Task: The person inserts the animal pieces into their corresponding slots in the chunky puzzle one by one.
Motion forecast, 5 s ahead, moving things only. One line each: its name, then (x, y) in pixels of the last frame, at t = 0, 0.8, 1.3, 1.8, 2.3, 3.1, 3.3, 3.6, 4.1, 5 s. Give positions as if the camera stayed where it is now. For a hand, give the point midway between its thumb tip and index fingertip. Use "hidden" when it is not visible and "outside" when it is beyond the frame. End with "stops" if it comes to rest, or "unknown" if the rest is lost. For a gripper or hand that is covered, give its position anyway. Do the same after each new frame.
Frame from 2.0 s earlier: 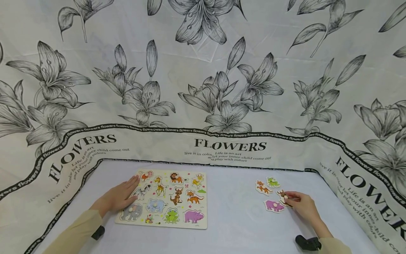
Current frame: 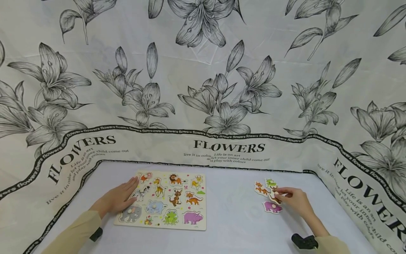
brown kangaroo puzzle piece: (274, 195) (254, 198) (240, 199) (228, 199) (214, 198) (198, 198) (195, 198) (188, 199) (181, 199) (175, 199)
right hand: (281, 192) (260, 194) (246, 196) (234, 197) (221, 195) (204, 195) (201, 195) (195, 196) (188, 195) (184, 194)

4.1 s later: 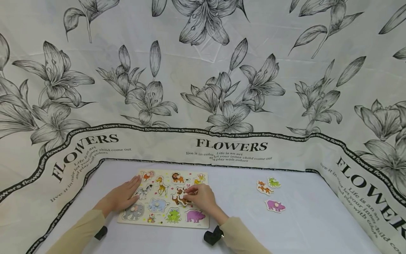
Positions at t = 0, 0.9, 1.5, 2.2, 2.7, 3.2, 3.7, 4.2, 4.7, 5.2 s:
right hand: (191, 194) (187, 193) (185, 193) (185, 194) (187, 196) (190, 199) (199, 201) (216, 195) (237, 192) (256, 193)

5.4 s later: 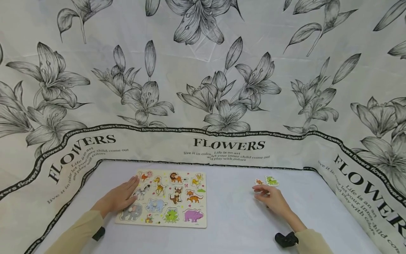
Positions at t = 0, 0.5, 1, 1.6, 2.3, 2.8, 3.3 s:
orange fox puzzle piece: (260, 183) (260, 183) (262, 186) (261, 185) (261, 185) (256, 185) (245, 186)
right hand: (259, 191) (268, 187) (270, 185) (268, 186) (268, 186) (263, 185) (252, 185)

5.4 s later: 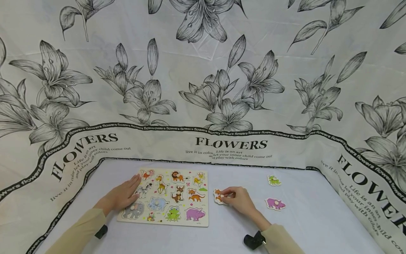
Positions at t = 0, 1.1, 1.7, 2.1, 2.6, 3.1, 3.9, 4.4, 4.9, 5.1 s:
orange fox puzzle piece: (221, 197) (201, 196) (195, 195) stops
right hand: (227, 195) (208, 195) (202, 195) (201, 194) (201, 194) (202, 194) (214, 192) (229, 192) (249, 193) (255, 194)

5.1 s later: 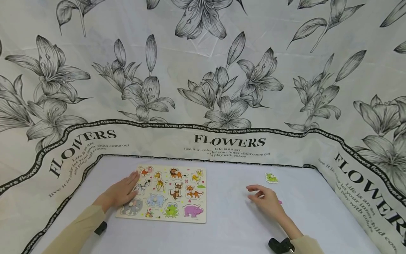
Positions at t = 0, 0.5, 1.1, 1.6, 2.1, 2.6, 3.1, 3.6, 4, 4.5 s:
purple hippo puzzle piece: (280, 202) (280, 202) (280, 202) (280, 202) (271, 201) (271, 201) (267, 202) (258, 201) (249, 201) (237, 201)
right hand: (253, 191) (268, 192) (276, 196) (277, 197) (278, 198) (278, 199) (273, 200) (264, 199) (256, 198) (244, 198)

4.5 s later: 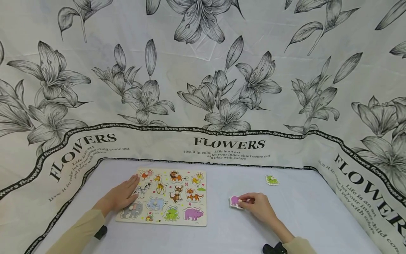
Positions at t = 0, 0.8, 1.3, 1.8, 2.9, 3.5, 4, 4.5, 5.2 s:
purple hippo puzzle piece: (237, 202) (222, 204) (213, 207) (202, 209) (192, 213) stops
right hand: (244, 200) (228, 202) (219, 204) (209, 207) (199, 210) (198, 212) (199, 213) (201, 214) (212, 211)

